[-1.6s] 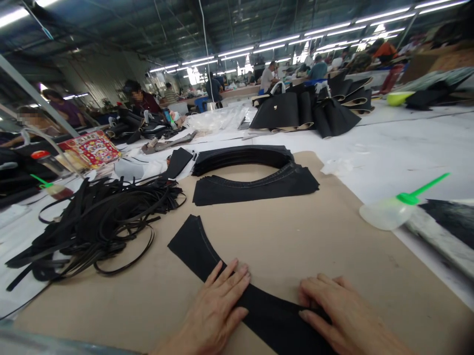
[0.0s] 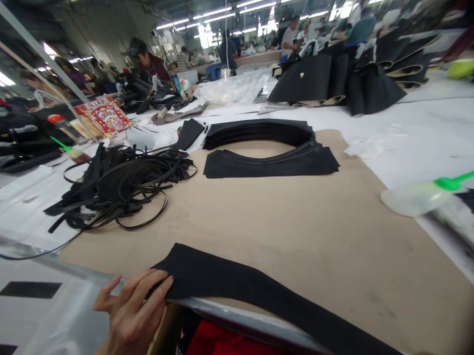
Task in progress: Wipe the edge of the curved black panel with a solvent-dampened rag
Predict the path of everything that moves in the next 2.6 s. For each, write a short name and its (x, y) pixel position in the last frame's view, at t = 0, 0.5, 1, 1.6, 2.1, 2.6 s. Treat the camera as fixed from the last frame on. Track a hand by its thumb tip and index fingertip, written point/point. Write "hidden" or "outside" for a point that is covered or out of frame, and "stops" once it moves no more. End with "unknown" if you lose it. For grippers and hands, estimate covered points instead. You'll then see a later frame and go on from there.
curved black panel: (253, 286) (280, 254) (272, 247) (276, 248) stops
left hand: (157, 286)/(172, 279) (150, 251)/(163, 247) (188, 267)/(210, 250) (264, 270)/(275, 256) (259, 267)/(273, 255) (259, 268)/(272, 258)

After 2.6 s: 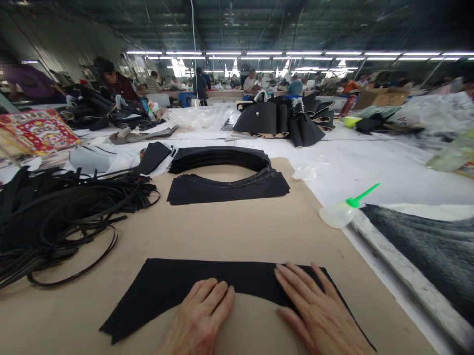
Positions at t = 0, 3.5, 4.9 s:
white rag: (305, 173) (365, 205) hidden
translucent squeeze bottle with green nozzle: (338, 214) (338, 214) (392, 255)
left hand: (220, 306)/(235, 289) (342, 208)/(338, 199) (386, 260)/(439, 255)
right hand: (284, 301)/(275, 273) (376, 256)/(381, 219) unknown

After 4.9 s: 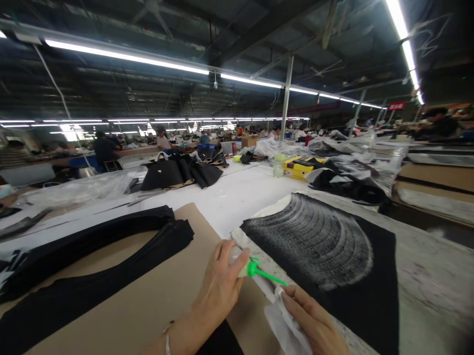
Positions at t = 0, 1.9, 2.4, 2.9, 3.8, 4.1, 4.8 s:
white rag: hidden outside outside outside outside outside (174, 325)
translucent squeeze bottle with green nozzle: (241, 263) (243, 272) (218, 252) (216, 256) stops
left hand: (235, 272)/(250, 251) (253, 280)/(250, 256) (223, 267)/(213, 241) outside outside outside outside

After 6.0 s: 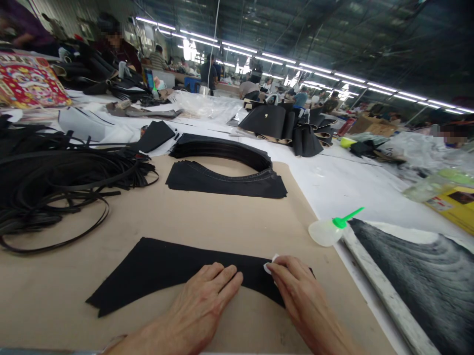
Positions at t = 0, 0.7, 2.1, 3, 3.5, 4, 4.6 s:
white rag: (270, 264) (275, 263) (268, 270) (240, 266) (257, 270) (271, 282) (251, 267)
right hand: (277, 272)/(266, 265) (275, 264)/(271, 271) (270, 264)/(268, 270) (252, 271)/(245, 276) (264, 274)/(258, 281) (275, 280)/(269, 290) (265, 279)/(252, 273)

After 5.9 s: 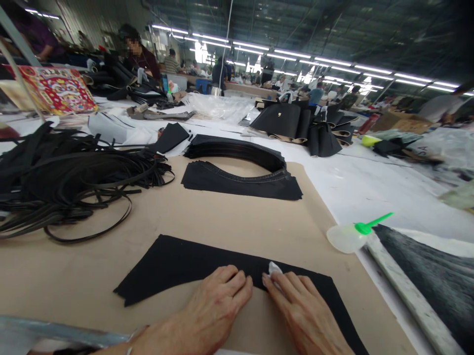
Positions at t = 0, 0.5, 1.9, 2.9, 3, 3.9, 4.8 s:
white rag: (273, 270) (261, 274) hidden hidden hidden hidden (239, 248)
left hand: (240, 298)/(253, 281) (240, 299)/(252, 280) (231, 305)/(244, 285) (235, 299)/(245, 284) stops
right hand: (288, 295)/(264, 276) (274, 276)/(266, 283) (298, 269)/(287, 271) (256, 248)/(248, 254) (262, 242)/(254, 246) (244, 253)/(239, 260) (244, 249)/(240, 257)

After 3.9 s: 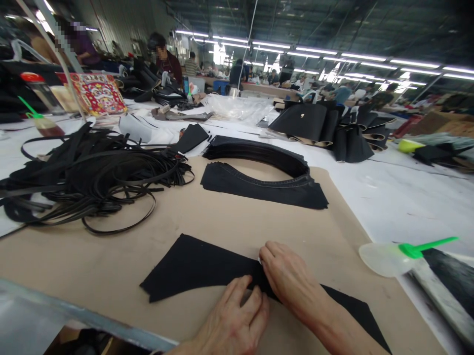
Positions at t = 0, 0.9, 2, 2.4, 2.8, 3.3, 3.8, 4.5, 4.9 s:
white rag: hidden (261, 259) (254, 273) (265, 263) (268, 266) (258, 279) (266, 271) (276, 294) (289, 251)
right hand: (267, 265)/(261, 272) (267, 260)/(262, 269) (263, 265)/(259, 273) (269, 266)/(266, 274) (275, 270)/(269, 278) (267, 275)/(261, 281) (273, 266)/(268, 275) (269, 277)/(258, 277) (289, 253)/(286, 258)

